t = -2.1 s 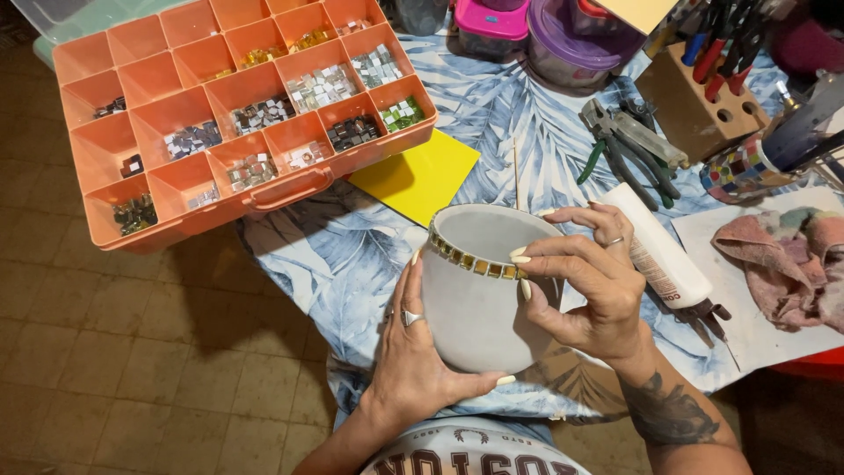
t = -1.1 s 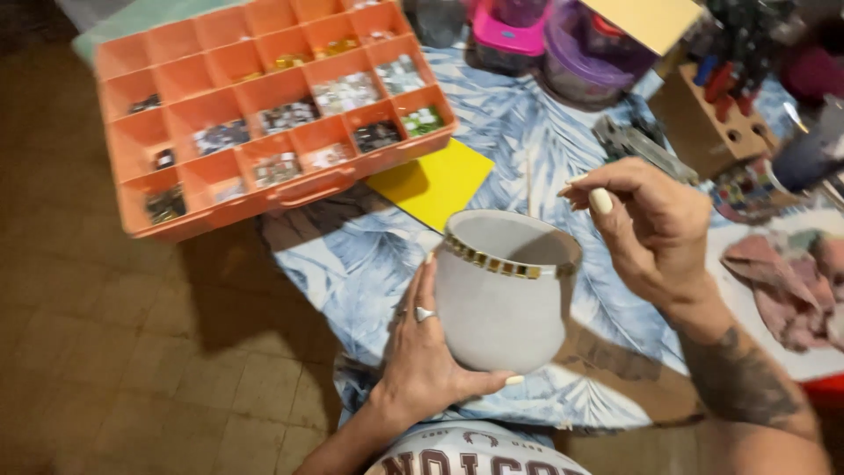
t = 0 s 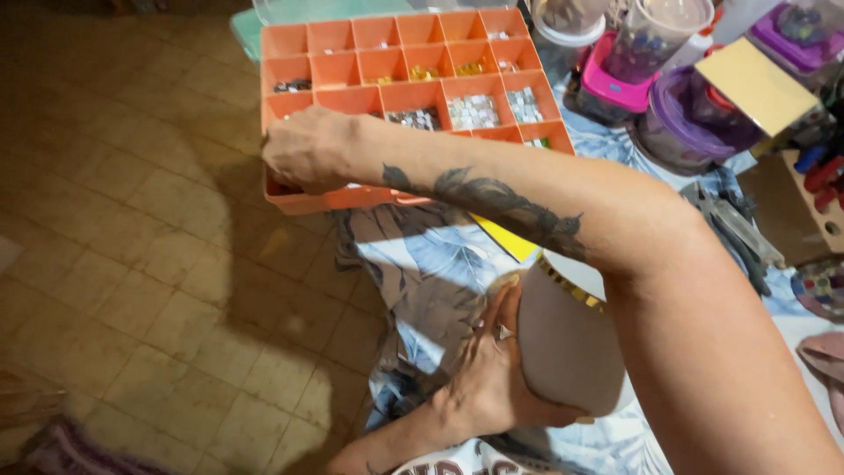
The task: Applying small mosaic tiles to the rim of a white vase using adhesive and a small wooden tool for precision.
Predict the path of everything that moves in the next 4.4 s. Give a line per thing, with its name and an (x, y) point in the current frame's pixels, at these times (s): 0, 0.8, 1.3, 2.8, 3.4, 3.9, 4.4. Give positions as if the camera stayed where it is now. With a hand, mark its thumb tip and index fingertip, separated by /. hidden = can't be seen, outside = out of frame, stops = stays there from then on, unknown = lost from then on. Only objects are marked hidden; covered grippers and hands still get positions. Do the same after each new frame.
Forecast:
white vase: (570, 336) (581, 331) (601, 332) stops
small gold mosaic tile: hidden hidden (749, 239) (685, 327) (670, 323) stops
left hand: (582, 419)/(508, 278) (584, 417)/(516, 274) (585, 415)/(525, 275) (599, 417)/(538, 280) stops
right hand: (294, 165)/(307, 181) (314, 155)/(313, 157) (757, 259)/(752, 235) (692, 335)/(700, 321) (671, 330)/(684, 309) (675, 325)/(689, 317) (671, 324)/(682, 315)

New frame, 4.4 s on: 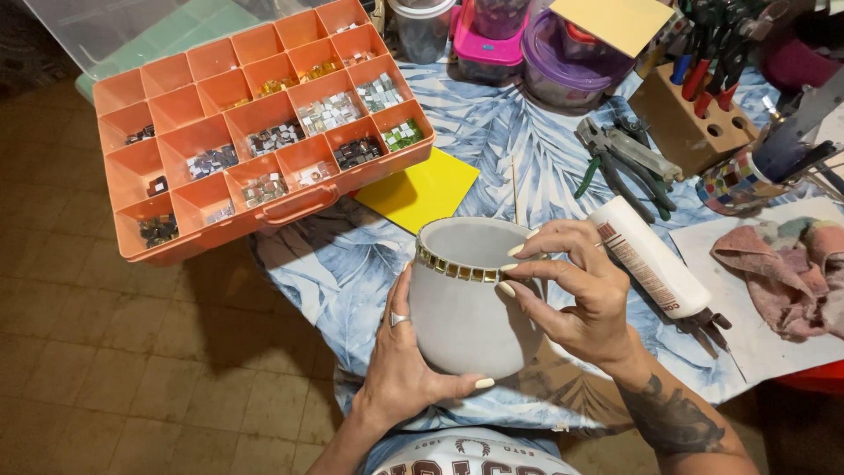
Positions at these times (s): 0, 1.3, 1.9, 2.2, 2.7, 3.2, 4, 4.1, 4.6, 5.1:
right hand: (508, 280)/(513, 269) (503, 279)/(500, 266) (503, 278)/(499, 265) (519, 285)/(524, 257) (519, 295)/(514, 283) (519, 299)/(510, 283) (506, 279)/(507, 265) stops

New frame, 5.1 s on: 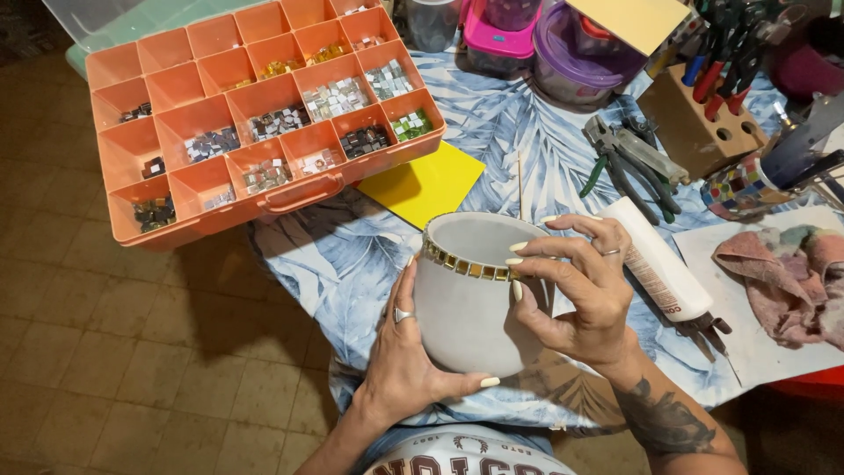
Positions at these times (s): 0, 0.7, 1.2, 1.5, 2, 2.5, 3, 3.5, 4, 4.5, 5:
thin wooden stick: (520, 186) (520, 186) (520, 186) (520, 186) (520, 186) (520, 186) (520, 186) (520, 186) (528, 184) (633, 146) (750, 256)
right hand: (519, 278)/(517, 266) (518, 279)/(517, 267) (517, 278)/(518, 267) (518, 279)/(519, 267) (517, 278)/(517, 267) (517, 277)/(517, 266) (609, 260)/(612, 218) (590, 277)/(591, 285) (524, 211)/(531, 227) (568, 226)/(578, 235) (722, 227)/(683, 195)

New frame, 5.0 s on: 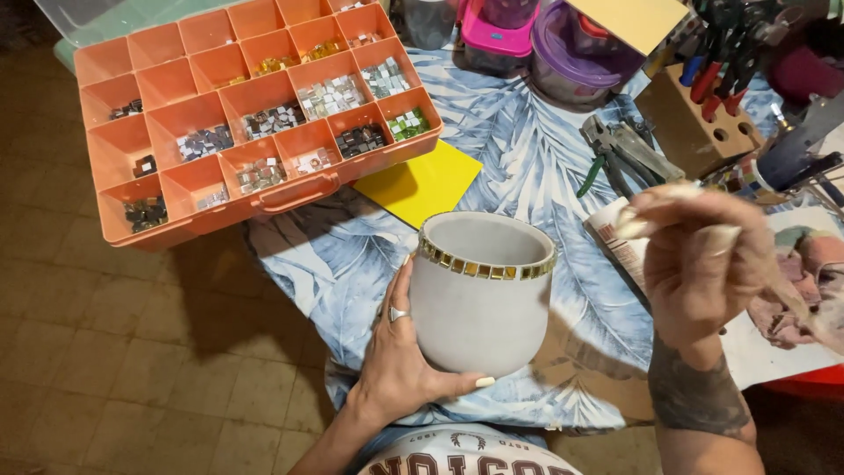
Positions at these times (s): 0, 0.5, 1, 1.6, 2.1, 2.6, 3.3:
thin wooden stick: (752, 268) (580, 311) (566, 310) (567, 310) (565, 310) (564, 310) (624, 263)
right hand: (721, 235)/(682, 201) (513, 288)/(546, 263) (511, 290)/(542, 252) (515, 280)/(538, 255) (513, 281)/(539, 256) (515, 280)/(537, 256) (657, 280)/(616, 251)

